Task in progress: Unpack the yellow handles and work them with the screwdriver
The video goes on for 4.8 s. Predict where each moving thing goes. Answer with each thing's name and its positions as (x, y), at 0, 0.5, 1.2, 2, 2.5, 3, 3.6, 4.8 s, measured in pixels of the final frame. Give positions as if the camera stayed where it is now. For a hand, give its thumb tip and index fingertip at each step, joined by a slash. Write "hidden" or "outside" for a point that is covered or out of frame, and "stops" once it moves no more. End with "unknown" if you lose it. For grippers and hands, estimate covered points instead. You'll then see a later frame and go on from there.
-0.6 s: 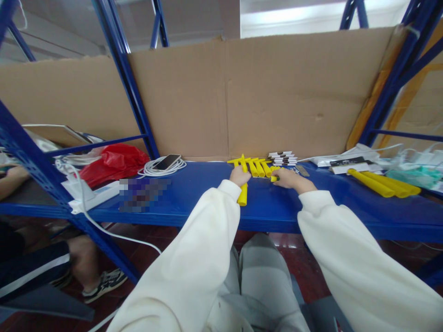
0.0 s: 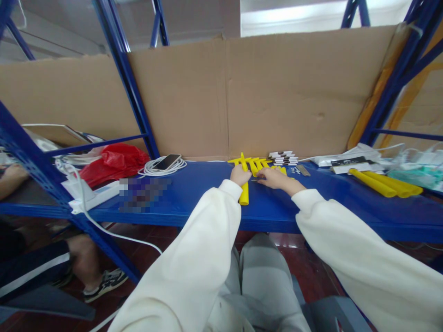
right hand: (259, 180)/(255, 179) (255, 180)/(250, 182) (255, 178)/(249, 179) (250, 176)/(248, 177) (251, 179)/(247, 179) (251, 176)/(248, 176) (279, 158)/(278, 159) (304, 165)/(301, 163)

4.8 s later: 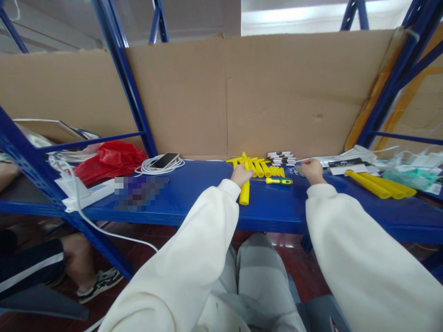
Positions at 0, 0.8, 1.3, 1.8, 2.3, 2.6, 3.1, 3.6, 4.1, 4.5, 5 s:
yellow plastic handle: (246, 181) (285, 179) (264, 173) (241, 176) (241, 178) (241, 179) (242, 183) stops
green and yellow screwdriver: (273, 181) (273, 181) (273, 181) (273, 181) (273, 181) (272, 181) (275, 172) (273, 168) stops
left hand: (252, 173)/(254, 171) (293, 174)/(296, 170) (270, 167)/(270, 162) (245, 167)/(244, 160) (244, 170)/(243, 161) (243, 171)/(242, 160) (248, 176)/(246, 164) (252, 178)/(250, 166) stops

